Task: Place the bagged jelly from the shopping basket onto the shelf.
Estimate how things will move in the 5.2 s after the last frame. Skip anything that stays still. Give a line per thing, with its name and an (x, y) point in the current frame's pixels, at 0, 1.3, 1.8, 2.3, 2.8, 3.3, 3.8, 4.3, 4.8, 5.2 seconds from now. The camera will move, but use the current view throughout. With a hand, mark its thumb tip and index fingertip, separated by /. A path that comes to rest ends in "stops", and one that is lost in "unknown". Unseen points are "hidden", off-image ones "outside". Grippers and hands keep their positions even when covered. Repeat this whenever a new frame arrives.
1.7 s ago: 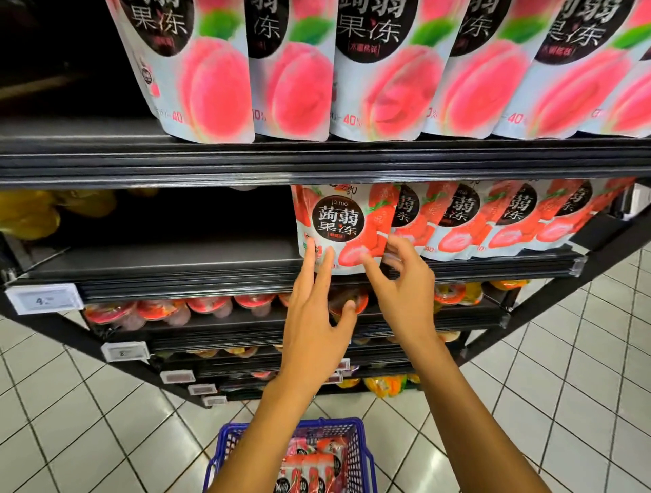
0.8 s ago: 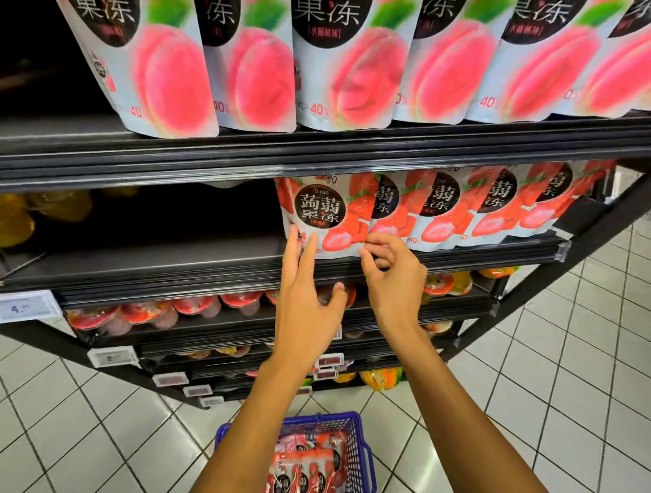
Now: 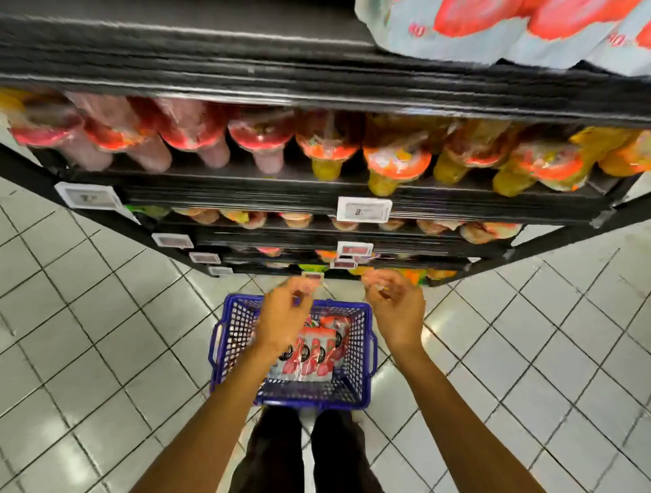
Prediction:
red strawberry jelly pouch: (319, 356) (303, 340) (301, 319) (355, 268) (449, 187) hidden hidden hidden hidden hidden
red strawberry jelly pouch: hidden (292, 352) (286, 356) (245, 263) (213, 206) (160, 162) (107, 118) (95, 109) (99, 73) (130, 80)
left hand: (306, 297)/(316, 289) (292, 350)/(288, 354) (283, 341)/(291, 336) (234, 283)/(252, 282) (191, 225)/(200, 223) (141, 186)/(158, 193) (103, 138)/(103, 154) (84, 131)/(103, 140) (77, 93)/(109, 113) (117, 99)/(138, 111)
right hand: (367, 284)/(364, 276) (308, 347)/(307, 346) (315, 319)/(303, 318) (366, 292)/(351, 272) (377, 261)/(393, 243) (360, 58)/(394, 46) outside (315, 15)/(361, 29) outside (371, 27)/outside

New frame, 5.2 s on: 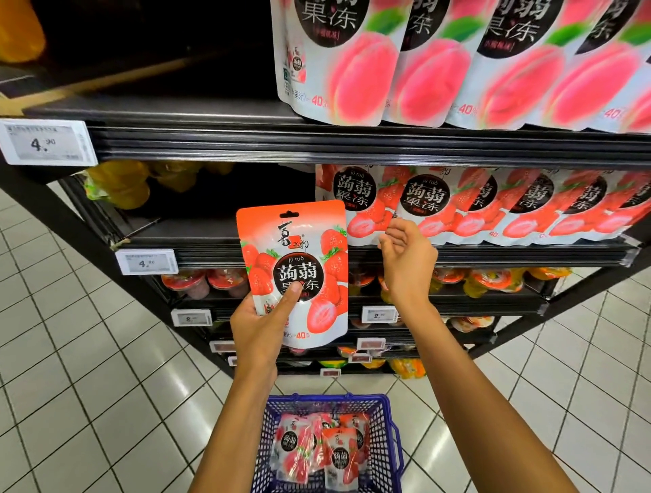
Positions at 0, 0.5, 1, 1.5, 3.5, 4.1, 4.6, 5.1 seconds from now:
red strawberry jelly pouch: (295, 274) (307, 252) (308, 207) (311, 204) hidden hidden hidden (313, 198)
red strawberry jelly pouch: (356, 431) (356, 431) (356, 431) (356, 431) (356, 431) (353, 430) (355, 423) (362, 343)
red strawberry jelly pouch: (341, 457) (341, 457) (341, 457) (341, 457) (341, 457) (341, 461) (308, 428) (264, 356)
left hand: (298, 286)/(290, 283) (300, 260)/(296, 261) (307, 258)/(295, 224) (319, 275)/(301, 227) (331, 461)/(327, 459) (337, 462)/(333, 465) (299, 432)/(301, 434) (265, 385)/(273, 372)
right hand: (384, 236)/(388, 224) (333, 275)/(330, 264) (320, 227)/(328, 208) (343, 240)/(345, 230) (365, 450)/(363, 449) (353, 451)/(357, 451) (358, 436)/(357, 431) (358, 379)/(368, 367)

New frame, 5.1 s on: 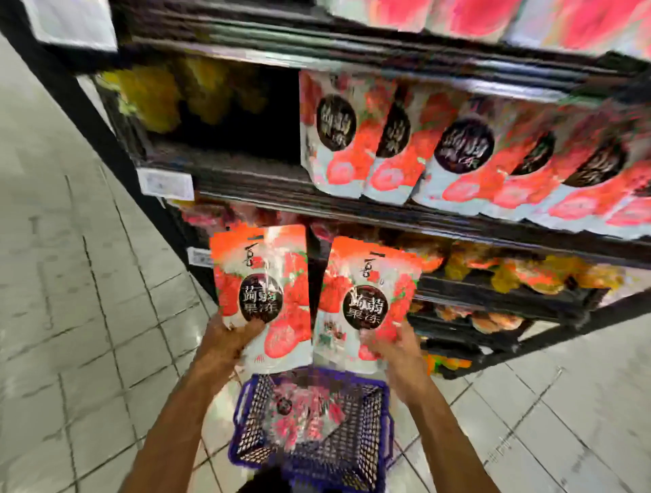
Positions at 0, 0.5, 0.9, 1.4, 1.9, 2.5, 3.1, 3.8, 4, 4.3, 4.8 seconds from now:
red strawberry jelly pouch: (366, 305) (295, 202) (269, 151) (268, 131) (266, 131) (272, 131) (261, 121) (274, 118) stops
red strawberry jelly pouch: (262, 298) (140, 183) (158, 191) (135, 183) (147, 181) (150, 171) (157, 161) (192, 120) (196, 119) (208, 126) (208, 124)
left hand: (260, 326)/(268, 314) (153, 217)/(150, 195) (158, 219)/(163, 200) (140, 210)/(140, 189) (146, 207)/(158, 192) (156, 201)/(157, 182) (160, 189)/(166, 170) (173, 170)/(173, 132) (181, 177)/(182, 132) (184, 176)/(186, 136) (194, 176)/(196, 139)
right hand: (354, 341)/(368, 331) (303, 241)/(323, 239) (276, 181)/(296, 177) (271, 147)/(295, 140) (267, 168)/(291, 146) (268, 165)/(302, 148) (266, 157)/(285, 144) (204, 141)/(213, 130) (207, 138)/(215, 120) (242, 167)/(246, 155) (251, 164)/(256, 150)

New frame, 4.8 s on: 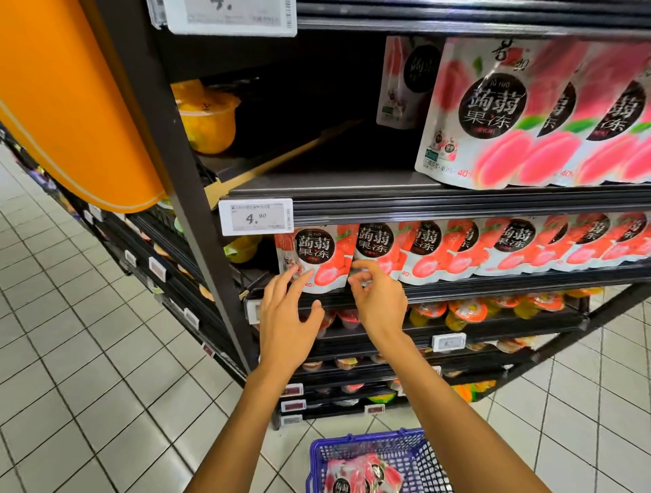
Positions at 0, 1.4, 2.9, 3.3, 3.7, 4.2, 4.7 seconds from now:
pink peach jelly pouch: hidden hidden (438, 439) (592, 389) outside outside outside
pink peach jelly pouch: (344, 479) (344, 479) (380, 469) (404, 386) (428, 314) (380, 262) (328, 236)
left hand: (316, 302)/(310, 270) outside/(362, 492) (388, 485)/(368, 466) (416, 407)/(394, 380) (468, 340)/(427, 313) (394, 260)/(381, 253) (330, 228)/(314, 230)
right hand: (352, 278)/(352, 265) (420, 480)/(416, 478) (446, 455)/(446, 456) (514, 396)/(510, 390) (574, 332)/(560, 316) (521, 256)/(514, 252) (468, 181)/(470, 190)

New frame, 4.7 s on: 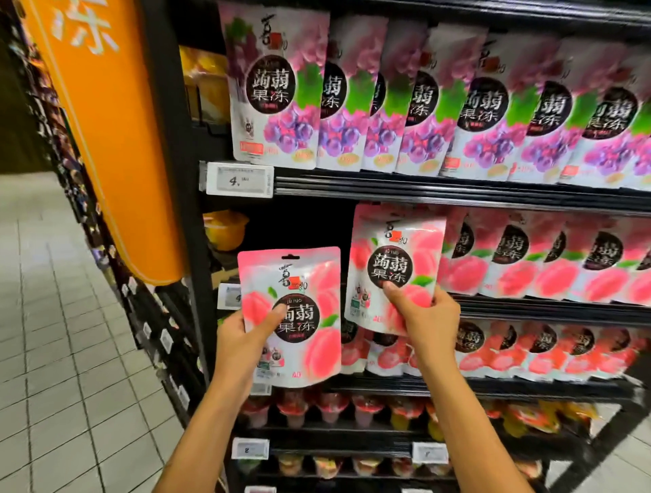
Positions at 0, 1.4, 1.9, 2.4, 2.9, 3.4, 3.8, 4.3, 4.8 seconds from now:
pink peach jelly pouch: (395, 267) (363, 242) (369, 242) (389, 232) stops
pink peach jelly pouch: (293, 316) (304, 323) (306, 323) (321, 313) (343, 272) (331, 243) (330, 244) (317, 240) (330, 241)
left hand: (286, 307)/(279, 309) (295, 318)/(290, 312) (300, 319)/(292, 312) (316, 305)/(309, 303) (320, 269)/(303, 251) (343, 303)/(335, 258) (338, 306)/(327, 261) (331, 296)/(314, 254) (349, 303)/(330, 259)
right hand: (386, 284)/(399, 291) (375, 271)/(389, 259) (388, 273)/(396, 259) (403, 271)/(409, 264) (364, 283)/(376, 262) (349, 239)/(365, 224) (355, 253)/(363, 237) (346, 267)/(344, 258) (360, 269)/(364, 255)

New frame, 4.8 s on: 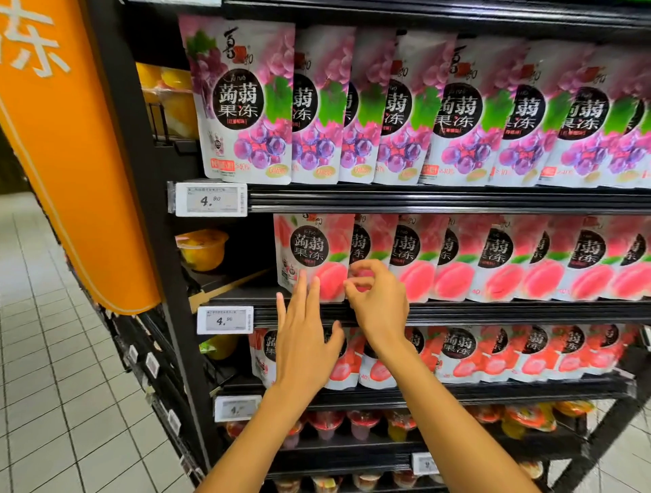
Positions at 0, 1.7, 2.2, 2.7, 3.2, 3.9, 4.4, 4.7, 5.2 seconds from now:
pink peach jelly pouch: (313, 255) hidden hidden hidden (325, 244) stops
pink peach jelly pouch: hidden outside outside outside (446, 386) (348, 307) (305, 275) (291, 273) (282, 254)
pink peach jelly pouch: hidden outside outside outside (312, 401) (245, 334) (229, 327) (224, 328) (227, 323)
left hand: (336, 319)/(314, 274) outside outside outside (349, 455)/(304, 406) (255, 377)/(226, 328) (224, 368)/(208, 318) (215, 368)/(202, 316) (218, 363)/(211, 316)
right hand: (345, 282)/(348, 268) outside outside outside (451, 420)/(440, 414) (354, 319)/(363, 324) (304, 283)/(310, 292) (289, 284)/(298, 291) (287, 266)/(297, 273)

